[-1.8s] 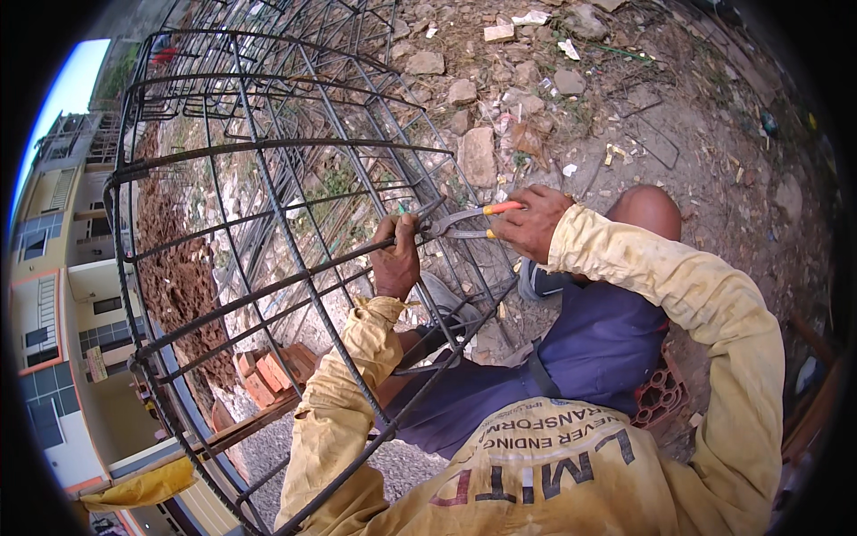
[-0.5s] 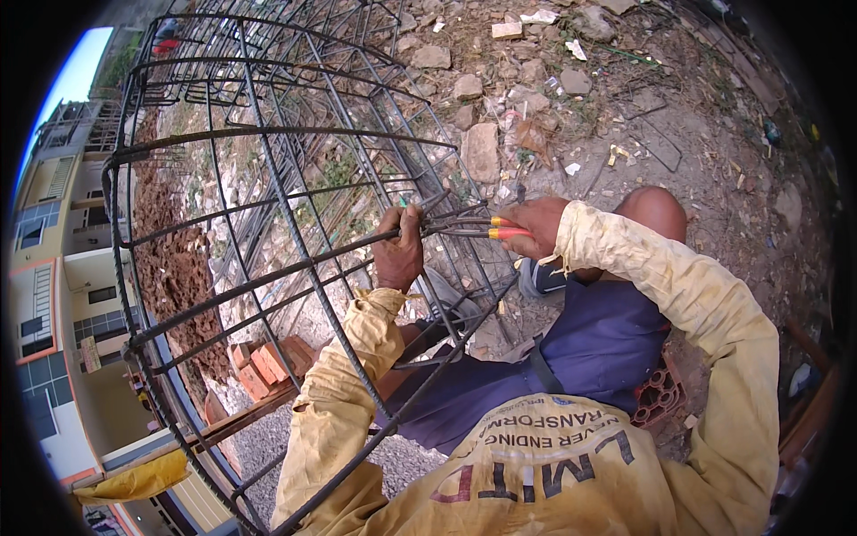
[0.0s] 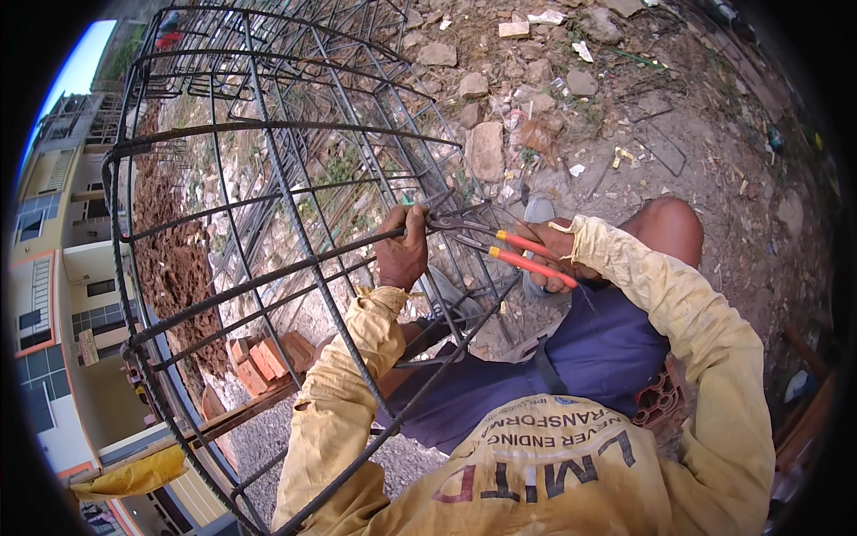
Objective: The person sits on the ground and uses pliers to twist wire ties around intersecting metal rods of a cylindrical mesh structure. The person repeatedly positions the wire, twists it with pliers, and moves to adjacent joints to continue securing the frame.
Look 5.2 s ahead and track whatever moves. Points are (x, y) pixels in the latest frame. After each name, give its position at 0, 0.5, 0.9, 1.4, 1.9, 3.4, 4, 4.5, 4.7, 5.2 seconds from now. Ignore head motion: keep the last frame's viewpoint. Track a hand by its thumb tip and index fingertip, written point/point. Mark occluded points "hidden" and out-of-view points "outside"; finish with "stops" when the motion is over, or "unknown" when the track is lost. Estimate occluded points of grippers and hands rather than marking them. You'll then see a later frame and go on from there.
orange-handled pliers: (493, 243) (491, 247) (488, 257) (487, 245) (478, 246) (485, 218) (475, 203) (494, 241) (494, 226) (486, 225)
right hand: (518, 215)/(510, 264) (514, 279)/(523, 236) (518, 271)/(503, 295) (514, 265)/(495, 232) (512, 267)/(489, 243) (506, 236)/(500, 201) (483, 207)/(481, 197) (516, 266)/(510, 243) (521, 248)/(509, 217) (513, 249)/(496, 225)

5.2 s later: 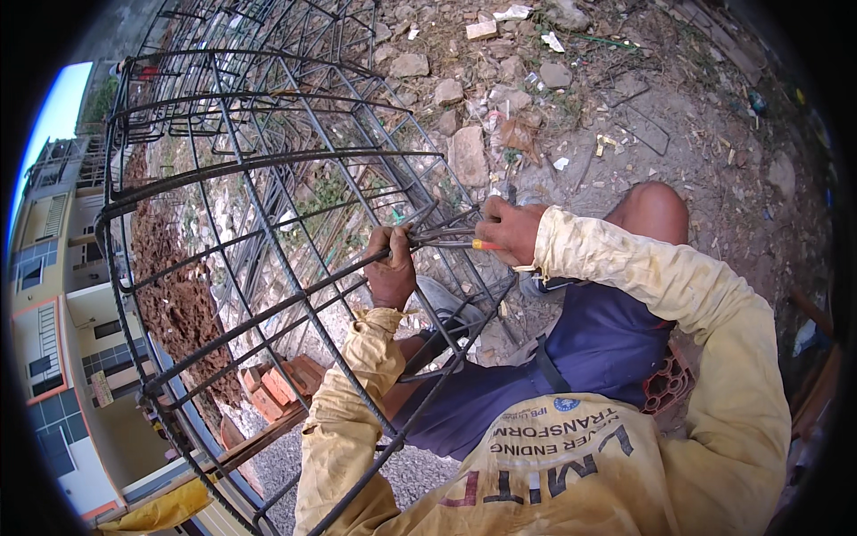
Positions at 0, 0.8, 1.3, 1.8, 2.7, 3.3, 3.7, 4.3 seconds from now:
orange-handled pliers: (471, 234) (476, 232) (475, 227) (477, 234) (465, 235) (471, 220) (476, 252) (474, 230)
right hand: (501, 255)/(482, 233) (498, 252)/(502, 240) (491, 240)/(497, 218) (499, 255)/(505, 245) (489, 247)/(478, 234) (494, 230)/(488, 215) (491, 281)/(494, 267) (483, 243)/(487, 230)

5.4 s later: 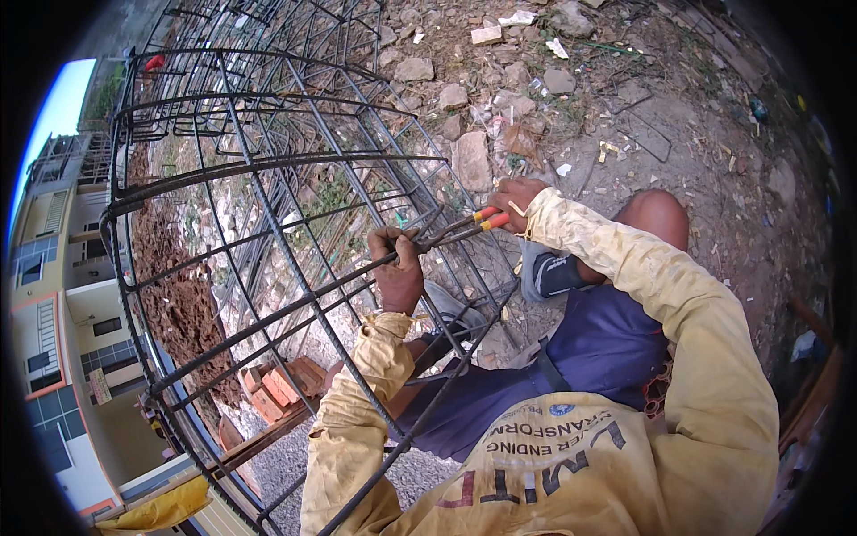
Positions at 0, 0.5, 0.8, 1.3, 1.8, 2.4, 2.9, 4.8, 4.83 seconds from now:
orange-handled pliers: (477, 221) (486, 254) (493, 245) (487, 252) (485, 240) (482, 264) (484, 237) (485, 223) (488, 223)
left hand: (403, 236)/(400, 236) (408, 235)/(407, 232) (415, 229)/(411, 230) (410, 233)/(401, 220) (410, 232)/(408, 225) (439, 295)/(404, 272) (417, 256)/(401, 253) (409, 239)/(402, 258) (410, 239)/(402, 258)
right hand: (499, 227)/(497, 209) (508, 278)/(506, 247) (507, 266)/(508, 239) (497, 272)/(512, 269) (503, 264)/(510, 241) (497, 286)/(503, 289) (510, 257)/(491, 223) (500, 231)/(501, 213) (502, 234)/(503, 216)

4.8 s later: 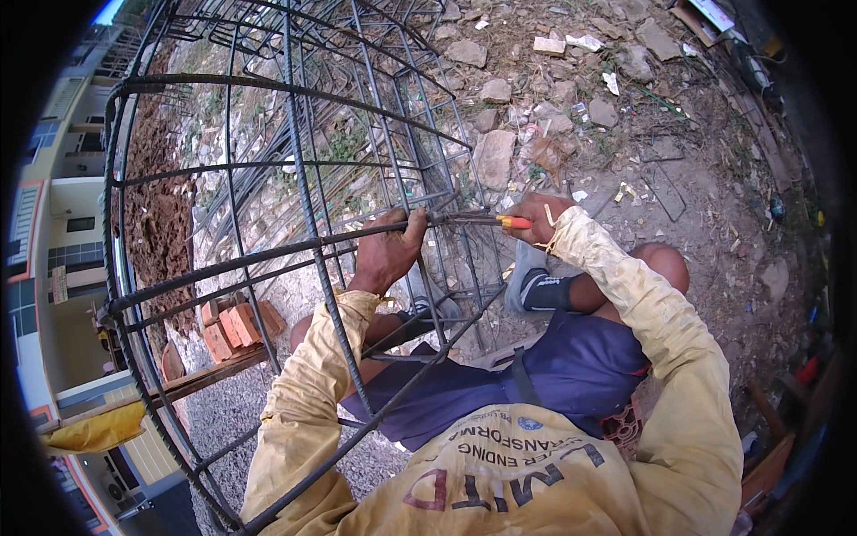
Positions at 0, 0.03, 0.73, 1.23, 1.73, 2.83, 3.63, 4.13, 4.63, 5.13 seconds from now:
orange-handled pliers: (495, 221) (498, 223) (490, 242) (598, 205) (598, 240) stops
left hand: (422, 214)/(407, 232) (423, 214)/(407, 231) (422, 215)/(404, 234) (421, 214)/(402, 232) (416, 213)/(410, 225) (416, 213)/(406, 226) (414, 217)/(402, 231) (427, 224)/(408, 250) (400, 264)/(404, 244) (391, 249)/(393, 241)
right hand: (510, 233)/(514, 217) (511, 237)/(516, 220) (511, 262)/(502, 248) (519, 216)/(531, 189) (449, 212)/(471, 200) (449, 233)/(440, 252) (400, 245)/(405, 256) (395, 223)/(396, 230) (388, 241)/(386, 226) (402, 228)/(395, 218)

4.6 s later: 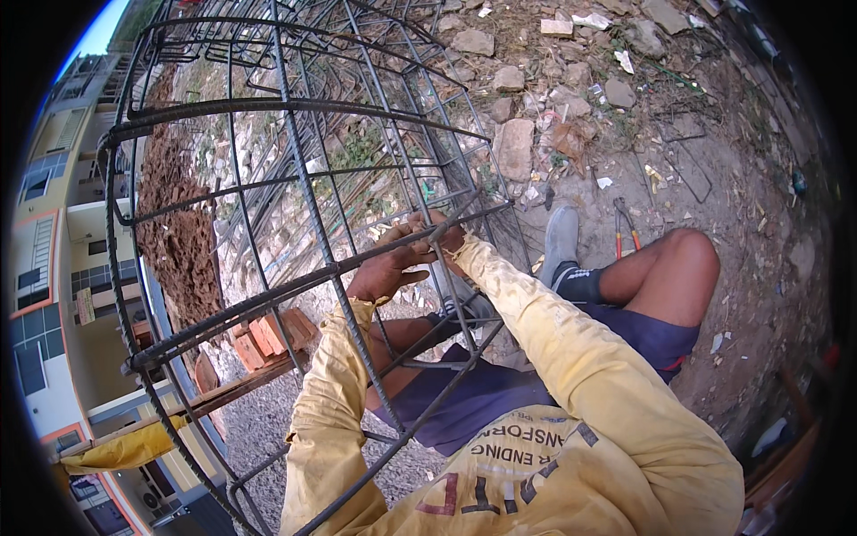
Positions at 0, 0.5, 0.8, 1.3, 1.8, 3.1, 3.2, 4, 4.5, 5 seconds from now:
left hand: (427, 266)/(430, 245) (417, 251)/(418, 243) (398, 216)/(399, 225) (401, 195)/(399, 199) (452, 199)/(451, 193) (430, 253)/(429, 228) (452, 233)/(441, 223) (431, 215)/(409, 201) (449, 219)/(433, 228) (443, 231)/(446, 220)
right hand: (413, 242)/(410, 226) (427, 229)/(419, 218) (424, 229)/(425, 226) (445, 254)/(455, 256) (459, 248)/(462, 251) (473, 210)/(474, 200) (472, 214)/(473, 204) (501, 196)/(486, 196) (499, 223)/(515, 216) (467, 257)/(461, 229)

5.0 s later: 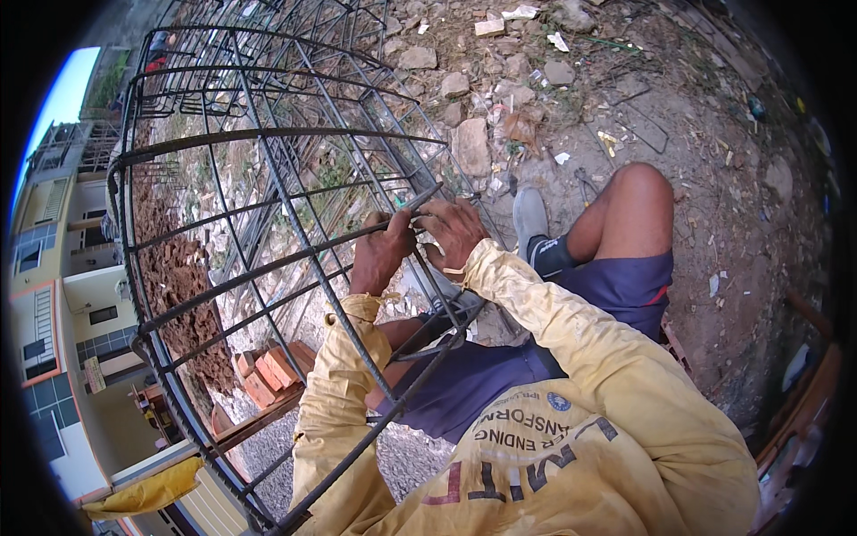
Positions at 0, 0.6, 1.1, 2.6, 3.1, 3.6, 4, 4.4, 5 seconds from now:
orange-handled pliers: (585, 185) (585, 185) (585, 185) (585, 185) (585, 185) (572, 183) (627, 86) (696, 30) (466, 229)
left hand: (407, 228)/(408, 218) (404, 213)/(404, 221) (404, 223)/(408, 216) (399, 218)/(396, 236) (392, 212)/(406, 229) (407, 208)/(408, 233) (409, 222)/(401, 218) (409, 213)/(402, 218) (411, 214)/(409, 212)
right hand: (434, 247)/(422, 222) (441, 254)/(436, 226) (432, 211)/(426, 201) (613, 112)/(619, 114) (589, 230)/(602, 221) (596, 221)/(608, 217) (642, 129)/(650, 127) (713, 32)/(678, 15) (500, 245)/(487, 215)

